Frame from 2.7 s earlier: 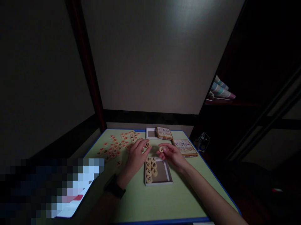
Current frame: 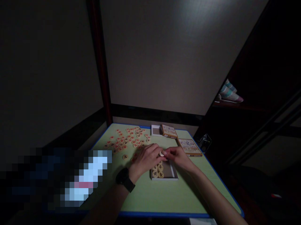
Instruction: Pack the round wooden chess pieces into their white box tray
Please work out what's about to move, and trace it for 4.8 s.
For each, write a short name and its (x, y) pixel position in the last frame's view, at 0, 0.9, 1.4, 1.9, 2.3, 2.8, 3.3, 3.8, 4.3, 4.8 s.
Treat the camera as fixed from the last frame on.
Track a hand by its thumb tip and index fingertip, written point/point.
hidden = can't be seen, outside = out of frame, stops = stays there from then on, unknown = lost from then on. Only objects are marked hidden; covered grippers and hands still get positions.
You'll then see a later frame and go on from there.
round wooden chess piece, black character: (162, 154) (161, 174) (155, 177) stops
left hand: (164, 158)/(161, 155) (153, 151)/(154, 153) (153, 152)/(154, 153) (156, 152)/(154, 153) (158, 152)/(155, 154) (160, 155)/(159, 155) (161, 157)/(160, 156) (160, 155)/(159, 156) (154, 149)/(154, 152) (158, 144)/(157, 151)
right hand: (162, 152)/(164, 158) (162, 173)/(164, 177) (169, 146)/(171, 152) (165, 152)/(165, 157) (164, 150)/(163, 154) (145, 131)/(142, 131) (138, 127)/(135, 127) (136, 128)/(134, 130) (160, 150)/(156, 148) (162, 149)/(158, 148)

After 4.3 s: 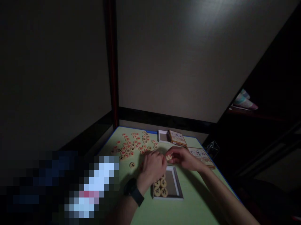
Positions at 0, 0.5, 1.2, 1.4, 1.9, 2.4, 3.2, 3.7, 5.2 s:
round wooden chess piece, red character: (168, 157) (170, 157) (174, 153) (171, 156) (169, 171) (169, 167) (167, 168) stops
left hand: (163, 158)/(163, 161) (168, 153)/(166, 160) (170, 153)/(168, 153) (171, 155)/(168, 153) (158, 149)/(160, 152) (158, 154)/(157, 158) (157, 153)/(155, 156) (158, 154)/(156, 157) (143, 142)/(145, 141)
right hand: (170, 160)/(166, 158) (172, 160)/(168, 158) (174, 156)/(172, 152) (172, 159)/(168, 155) (172, 172)/(170, 174) (172, 169)/(168, 168) (169, 172)/(167, 171) (169, 172)/(166, 170) (173, 152)/(171, 153)

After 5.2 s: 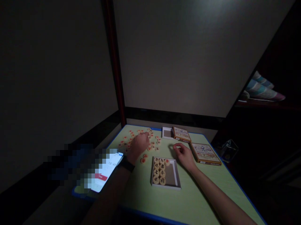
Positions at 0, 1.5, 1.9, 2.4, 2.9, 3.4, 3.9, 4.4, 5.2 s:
round wooden chess piece, red character: hidden hidden hidden (169, 135) (173, 144) (178, 144) (178, 143) hidden hidden
left hand: (146, 137)/(148, 137) (145, 130)/(146, 131) (149, 133)/(151, 132) (168, 136)/(170, 134) (171, 145)/(176, 143) (168, 147)/(171, 143) (171, 148)/(170, 144) (174, 148)/(171, 144) (168, 147)/(167, 143)
right hand: (174, 146)/(173, 148) (173, 147)/(172, 149) (173, 147)/(171, 149) (177, 140)/(175, 141) (175, 143)/(175, 143) (178, 142)/(177, 141) (175, 144)/(175, 142) (172, 148)/(169, 146) (174, 154)/(170, 154)

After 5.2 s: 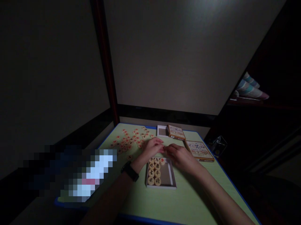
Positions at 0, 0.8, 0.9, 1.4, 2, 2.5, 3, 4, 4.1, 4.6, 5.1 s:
left hand: (163, 146)/(162, 142) (159, 153)/(163, 154) (159, 153)/(163, 154) (160, 153)/(164, 153) (160, 152)/(164, 152) (146, 140)/(148, 135) (151, 143)/(152, 139) (137, 134)/(140, 133) (140, 133)/(141, 133) (147, 136)/(148, 136) (163, 140)/(163, 142)
right hand: (169, 153)/(165, 153) (170, 160)/(165, 160) (173, 158)/(167, 157) (171, 163)/(166, 160) (170, 163)/(166, 159) (170, 161)/(165, 156) (172, 159)/(166, 156) (171, 147)/(169, 146) (171, 147)/(169, 145) (171, 148)/(169, 146) (169, 147)/(166, 138)

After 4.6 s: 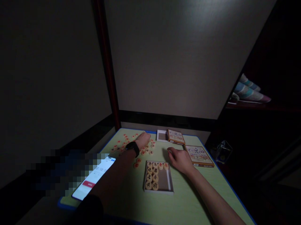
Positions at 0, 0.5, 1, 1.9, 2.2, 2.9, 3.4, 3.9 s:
round wooden chess piece, red character: hidden (165, 143) (168, 147) (163, 154) (163, 169) (162, 171) stops
left hand: (147, 141)/(148, 140) (162, 145)/(162, 146) (163, 147)/(160, 144) (161, 143)/(162, 149) (153, 140)/(156, 145) (154, 142)/(156, 147) stops
right hand: (169, 152)/(168, 151) (167, 152)/(164, 142) (168, 149)/(165, 144) (162, 155)/(159, 151) (165, 172)/(162, 174) (165, 173)/(159, 172) (166, 172)/(159, 171) (164, 175)/(158, 170)

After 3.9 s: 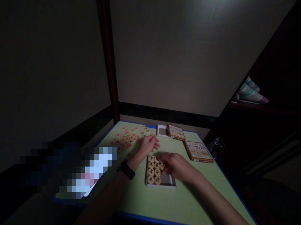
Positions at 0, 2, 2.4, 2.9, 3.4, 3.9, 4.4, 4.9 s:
left hand: (155, 137)/(158, 142) (136, 155)/(138, 156) (127, 147)/(130, 147) (122, 148)/(125, 146) (123, 146)/(127, 146) (127, 145)/(128, 146) (127, 144)/(130, 145) (135, 145)/(137, 145)
right hand: (166, 170)/(159, 164) (169, 144)/(168, 151) stops

